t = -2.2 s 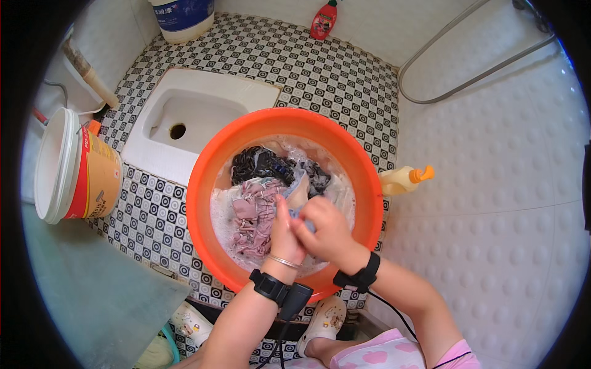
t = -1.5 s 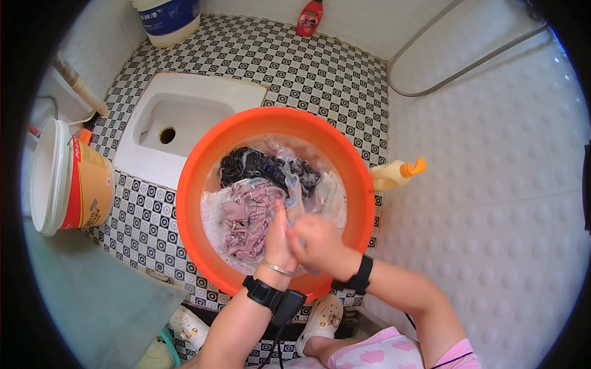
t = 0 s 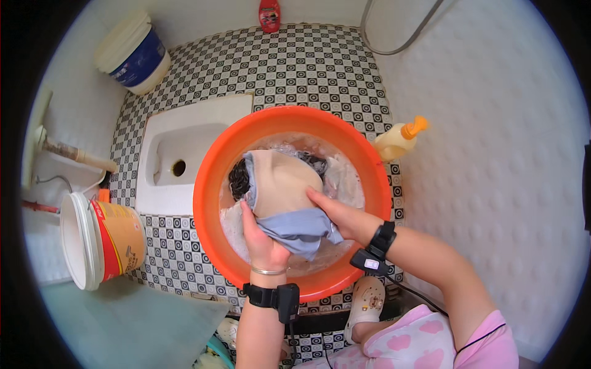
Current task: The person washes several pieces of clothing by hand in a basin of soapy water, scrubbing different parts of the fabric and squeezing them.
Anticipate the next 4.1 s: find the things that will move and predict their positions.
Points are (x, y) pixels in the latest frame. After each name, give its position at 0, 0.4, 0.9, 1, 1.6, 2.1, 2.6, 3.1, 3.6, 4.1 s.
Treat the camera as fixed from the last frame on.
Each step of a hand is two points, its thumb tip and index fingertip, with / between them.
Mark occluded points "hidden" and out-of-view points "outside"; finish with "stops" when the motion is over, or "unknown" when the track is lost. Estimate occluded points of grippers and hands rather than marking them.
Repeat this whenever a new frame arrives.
light blue and beige bra: (288, 201) (284, 206) (297, 211) (295, 209) (307, 218) (306, 227) (301, 204) (318, 201) (312, 226) (322, 207)
left hand: (243, 197)/(267, 177) (282, 194)/(292, 185) (277, 190)/(291, 187) (278, 191)/(287, 186) (288, 198)/(292, 189) (285, 195)/(296, 198) (269, 195)/(276, 182) (280, 201)/(290, 199) (300, 211)/(298, 201) (291, 207)/(287, 198)
right hand: (305, 195)/(296, 194) (302, 209)/(290, 179) (299, 197)/(305, 188) (299, 201)/(304, 187) (301, 199)/(306, 183) (299, 224)/(301, 209) (323, 180)/(317, 169) (285, 234)/(300, 228) (306, 193)/(310, 196) (299, 226)/(296, 215)

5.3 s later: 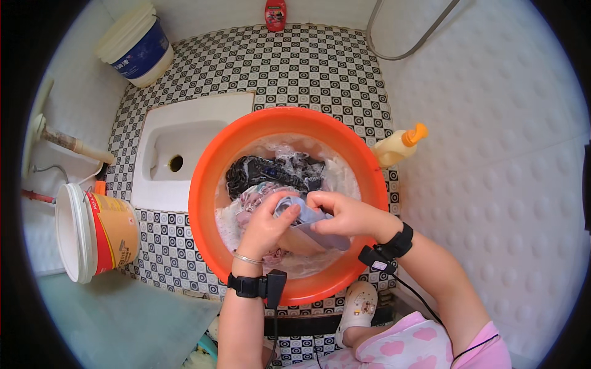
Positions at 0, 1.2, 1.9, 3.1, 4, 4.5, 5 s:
light blue and beige bra: (305, 228) (291, 226) (311, 213) (286, 230) (288, 187) (273, 196) (275, 199)
left hand: (291, 204)/(291, 193) (247, 192)/(263, 190) (266, 205)/(291, 215) (272, 202)/(275, 197) (280, 196)/(288, 191) (260, 200)/(265, 192) (257, 202)/(274, 192)
right hand: (316, 224)/(316, 217) (305, 234)/(294, 211) (288, 225)/(298, 230) (301, 233)/(290, 219) (305, 236)/(300, 233) (323, 225)/(323, 218) (303, 213)/(301, 204)

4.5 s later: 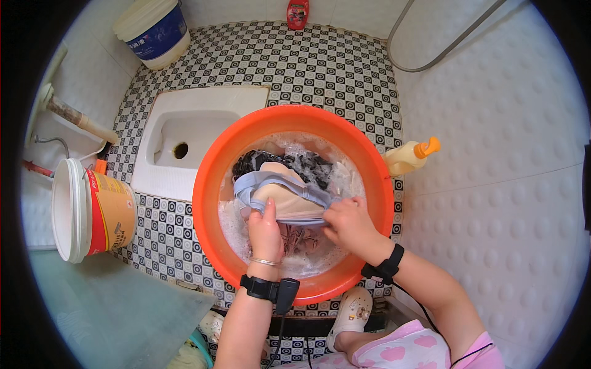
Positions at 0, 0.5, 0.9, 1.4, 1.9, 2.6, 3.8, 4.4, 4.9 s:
light blue and beige bra: (284, 194) (286, 196) (305, 193) (305, 198) (313, 202) (299, 204) (289, 201) (312, 205) (306, 200)
left hand: (270, 196)/(275, 189) (267, 197)/(285, 189) (285, 200)/(304, 195) (269, 179)/(290, 181) (316, 215)/(298, 196) (300, 217)/(293, 210) (259, 179)/(277, 176) (289, 199)/(313, 200) (288, 197)/(310, 200)
right hand: (330, 227)/(331, 220) (315, 213)/(313, 204) (300, 222)/(309, 221) (321, 202)/(329, 200) (329, 206)/(330, 196) (328, 221)/(324, 217) (322, 221)/(325, 212) (311, 212)/(316, 212) (306, 230)/(309, 226)

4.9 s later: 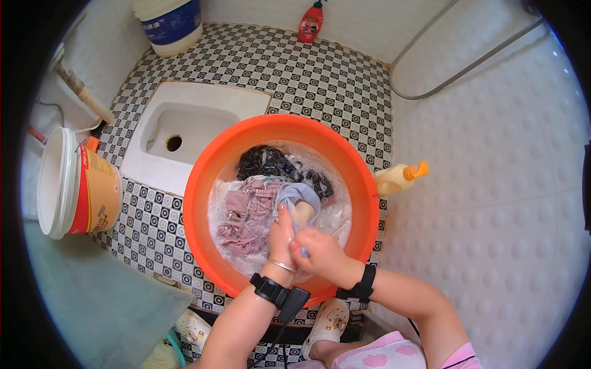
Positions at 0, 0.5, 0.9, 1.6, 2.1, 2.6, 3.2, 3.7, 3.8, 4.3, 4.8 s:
light blue and beige bra: (299, 208) (307, 194) (302, 202) (315, 218) (315, 221) (310, 209) (305, 203) (308, 216) (308, 216) (305, 215) (305, 206)
left hand: (282, 203)/(302, 209) (297, 197)/(314, 200) (308, 223)/(314, 217) (291, 208)/(294, 203) (297, 221)/(304, 203) (303, 215)/(313, 219) (309, 213)/(323, 215) (307, 217)/(315, 221) (308, 215)/(320, 220) (305, 209)/(324, 213) (296, 201)/(311, 209)
right hand: (297, 237)/(300, 233) (322, 225)/(323, 216) (313, 234)/(319, 225) (313, 263)/(317, 257) (314, 261)/(308, 251) (300, 252)/(299, 251) (307, 220)/(315, 219) (304, 258)/(305, 258) (301, 251)/(311, 253) (312, 218)/(318, 224) (297, 233)/(311, 232)

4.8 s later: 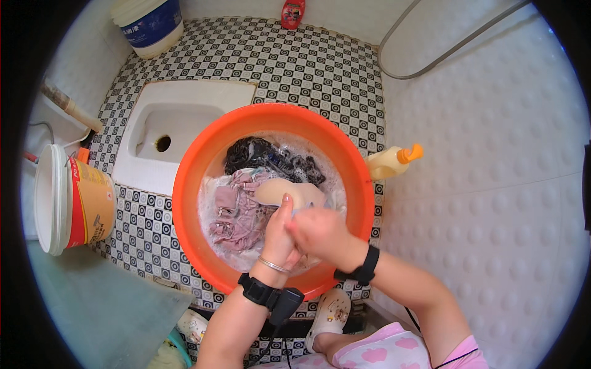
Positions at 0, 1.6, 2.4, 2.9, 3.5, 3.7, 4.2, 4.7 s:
light blue and beige bra: (290, 197) (273, 204) (261, 203) (274, 166) (271, 193) (278, 200) (293, 195) (282, 143)
left hand: (280, 194)/(298, 200) (290, 208)/(302, 213) (260, 213)/(254, 207) (256, 178)/(262, 154) (236, 180)/(235, 175) (282, 217)/(281, 193) (292, 213)/(282, 196) (260, 162)/(285, 165)
right hand: (283, 227)/(298, 225) (287, 230)/(294, 229) (288, 240)/(273, 228) (306, 172)/(311, 169) (294, 172)/(302, 167) (299, 196)/(313, 185) (315, 182)/(311, 174) (334, 114)/(324, 105)

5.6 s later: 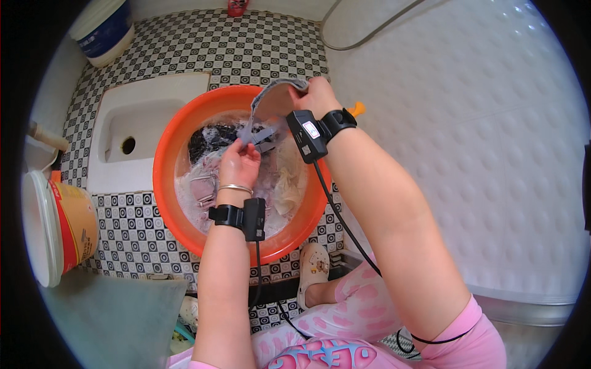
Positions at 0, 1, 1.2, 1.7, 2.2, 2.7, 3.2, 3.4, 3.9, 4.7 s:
light blue and beige bra: (271, 109) (229, 162) (227, 157) (224, 167) (222, 178) (208, 176) (238, 191) (249, 180) (243, 185) (225, 162)
left hand: (233, 144)/(234, 142) (225, 152)/(234, 152) (212, 151)/(219, 150) (201, 157)/(202, 156) (211, 159)/(227, 156) (214, 166)/(229, 170) (203, 164)/(207, 173) (233, 185)/(212, 181) (241, 212)/(232, 191) (231, 191)/(226, 185)
right hand: (279, 85)/(283, 86) (222, 153)/(234, 148) (222, 154)/(234, 143) (229, 164)/(223, 151) (222, 172)/(223, 165) (224, 182)/(226, 173) (242, 175)/(238, 164) (263, 171)/(255, 156) (260, 198)/(244, 181) (234, 109)/(228, 108)

